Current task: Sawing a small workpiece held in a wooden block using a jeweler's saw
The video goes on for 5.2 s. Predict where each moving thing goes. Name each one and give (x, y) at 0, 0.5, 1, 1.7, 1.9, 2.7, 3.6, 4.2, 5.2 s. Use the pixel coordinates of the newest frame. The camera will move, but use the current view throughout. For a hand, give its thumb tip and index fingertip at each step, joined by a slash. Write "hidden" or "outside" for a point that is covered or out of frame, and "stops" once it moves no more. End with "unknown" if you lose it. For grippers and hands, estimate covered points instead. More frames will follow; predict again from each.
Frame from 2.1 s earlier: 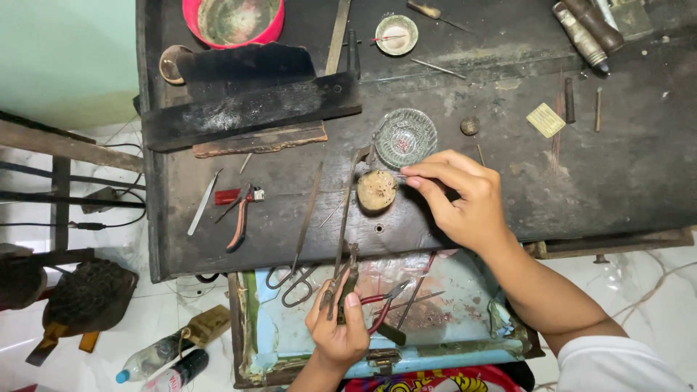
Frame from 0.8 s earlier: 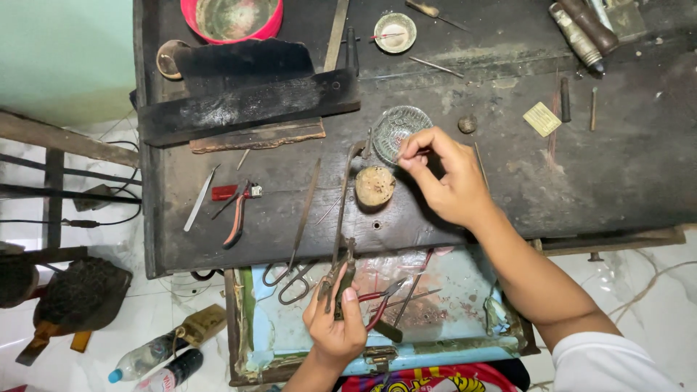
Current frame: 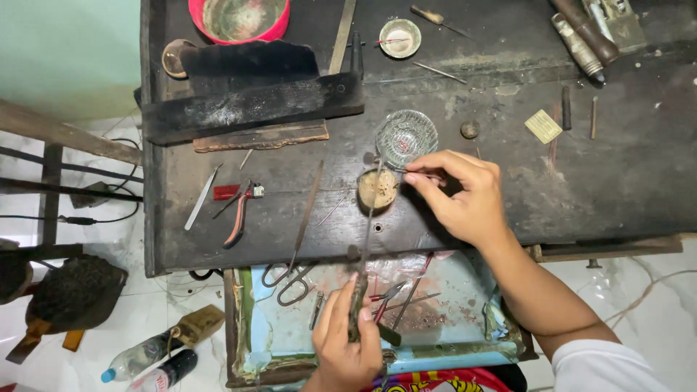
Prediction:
jeweler's saw: (367, 237) (387, 230) (387, 227) (387, 220) (389, 214) (389, 212) (384, 202) (390, 200) (385, 215)
small metal workpiece: (403, 171) (394, 177) (389, 174) (386, 172) (386, 173) (386, 174) (396, 186) stops
left hand: (363, 311)/(354, 280) (367, 313)/(363, 276) (367, 310)/(366, 269) (372, 308)/(370, 259) (375, 296)/(370, 251) (379, 294)/(373, 248) (370, 272)/(368, 239) (371, 269)/(371, 235) (372, 292)/(370, 256)
right hand: (407, 175)/(411, 172) (401, 180)/(396, 178) (397, 175)/(395, 175) (397, 173)/(391, 174) (398, 172)/(391, 176) (398, 172)/(393, 175) (401, 191)/(400, 186) (402, 188)/(400, 187) (405, 185)/(401, 188)

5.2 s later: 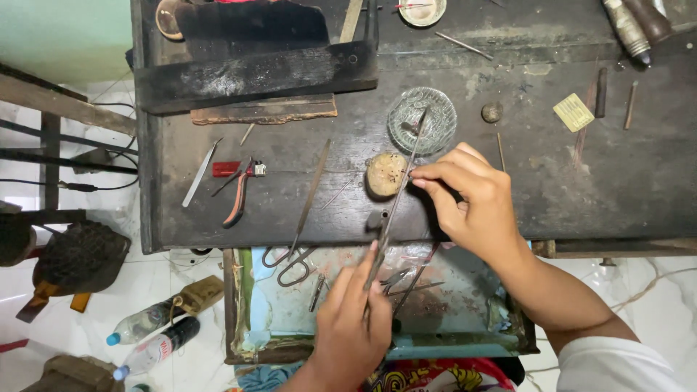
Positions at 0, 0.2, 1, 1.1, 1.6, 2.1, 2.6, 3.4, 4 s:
jeweler's saw: (394, 205) (401, 190) (393, 215) (398, 196) (402, 188) (404, 187) (405, 182) (401, 189) (396, 201)
left hand: (376, 286)/(375, 247) (379, 268)/(381, 230) (372, 298)/(371, 258) (378, 274)/(378, 234) (379, 262)/(381, 224) (379, 262)/(383, 223) (379, 255)/(383, 217) (381, 264)/(381, 224) (374, 277)/(378, 236)

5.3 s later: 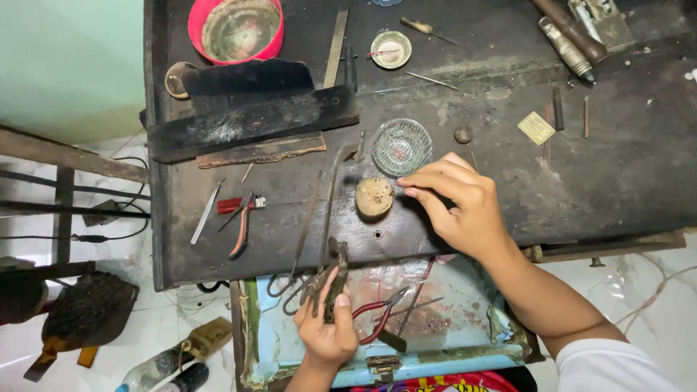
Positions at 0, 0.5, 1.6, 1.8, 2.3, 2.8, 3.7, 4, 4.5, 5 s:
jeweler's saw: (333, 226) (333, 227) (330, 228) (330, 227) (342, 233) (350, 232) (335, 224) (340, 223) (394, 240) (385, 229)
small metal workpiece: (397, 185) (397, 178) (412, 140) (413, 139) (395, 185) (390, 190) (386, 188) (385, 190) (384, 184) (383, 183)
left hand: (340, 296)/(334, 272) (343, 298)/(336, 271) (341, 297)/(335, 271) (342, 298)/(335, 270) (347, 298)/(343, 272) (343, 296)/(336, 268) (334, 284)/(326, 255) (340, 284)/(331, 260) (374, 317)/(366, 284) (372, 308)/(366, 270)
right hand: (407, 185)/(402, 185) (404, 180)/(400, 176) (417, 143)/(413, 139) (419, 143)/(413, 139) (397, 185)/(399, 184) (399, 190)/(394, 188) (395, 189)/(392, 185) (394, 190)/(391, 186) (389, 184)/(386, 181) (396, 181)/(385, 182)

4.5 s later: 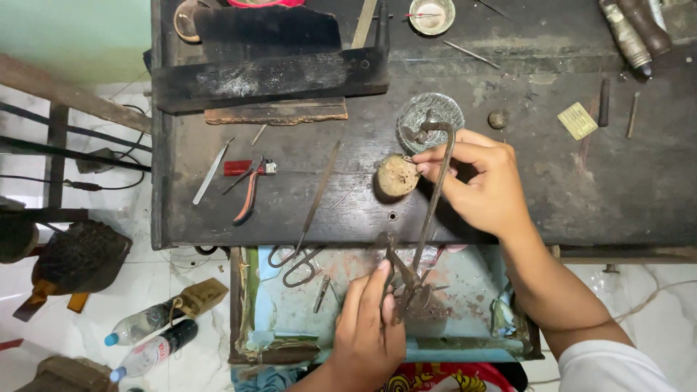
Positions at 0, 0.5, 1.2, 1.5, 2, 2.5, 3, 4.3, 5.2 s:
jeweler's saw: (419, 223) (411, 211) (412, 201) (412, 198) (413, 195) (401, 194) (404, 189) (413, 183) (412, 184)
small metal workpiece: (413, 161) (412, 160) (409, 160) (411, 158) (410, 159) (420, 175) stops
left hand: (388, 302)/(383, 267) (387, 292)/(385, 252) (395, 290)/(390, 242) (396, 290)/(391, 242) (396, 280)/(392, 235) (384, 274)/(387, 240) (386, 263)/(389, 229) (388, 263)/(392, 225) (390, 267)/(393, 232)
right hand: (419, 163)/(416, 159) (426, 160)/(415, 160) (423, 161)/(418, 162) (423, 160)/(419, 161) (424, 160)/(420, 162) (428, 177)/(424, 174) (425, 177)/(425, 175) (430, 177)/(425, 178) (432, 177)/(425, 179)

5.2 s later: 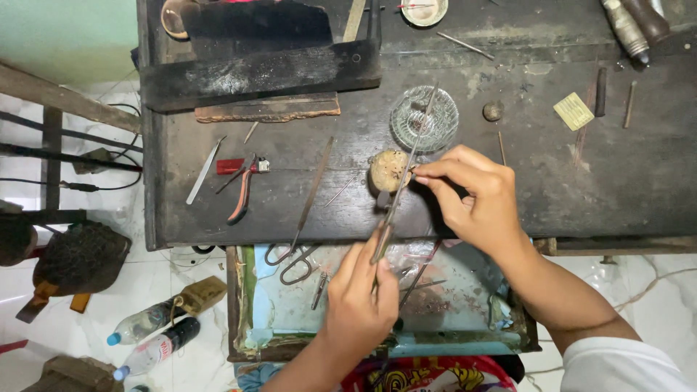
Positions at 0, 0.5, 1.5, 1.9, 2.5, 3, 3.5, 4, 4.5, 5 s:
jeweler's saw: (404, 180) (396, 198) (392, 210) (392, 211) (409, 174) (406, 179) (398, 194) (408, 178) (404, 179) (392, 206)
left hand: (384, 263)/(386, 228) (379, 272)/(382, 238) (374, 295)/(373, 254) (371, 297)/(373, 257) (385, 253)/(387, 213) (381, 262)/(382, 223) (373, 276)/(377, 235) (382, 258)/(384, 219) (379, 261)/(382, 223) (373, 282)/(373, 245)

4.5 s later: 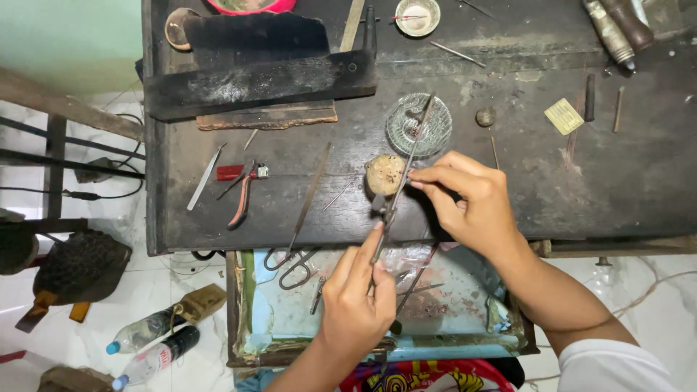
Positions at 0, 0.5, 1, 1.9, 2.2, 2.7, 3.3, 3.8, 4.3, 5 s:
jeweler's saw: (401, 184) (389, 210) (360, 216) (306, 201) (262, 210) (257, 204) stops
small metal workpiece: (408, 176) (407, 177) (420, 164) (397, 170) (428, 132) (443, 158) (447, 196) (417, 183) (408, 174) (408, 173)
long flat metal file: (314, 192) (314, 192) (314, 192) (314, 192) (314, 192) (309, 199) (313, 211) (349, 221) (387, 212) (395, 193)
pink-handled pliers: (241, 193) (241, 193) (241, 193) (241, 193) (232, 192) (224, 177) stops
left hand: (377, 263)/(379, 226) (371, 283)/(371, 248) (354, 282)/(352, 259) (329, 277)/(317, 248) (263, 267)/(253, 252) (297, 254)/(289, 241) (296, 264)/(299, 235) (339, 266)/(337, 233) (372, 255)/(374, 226) (382, 227)/(385, 201)
right hand: (418, 179)/(410, 179) (418, 179)/(411, 177) (432, 166)/(424, 164) (400, 172)/(404, 173) (429, 131)/(427, 132) (436, 179)/(454, 130) (441, 217)/(435, 187) (423, 185)/(418, 178) (414, 176)/(411, 170) (415, 176)/(412, 171)

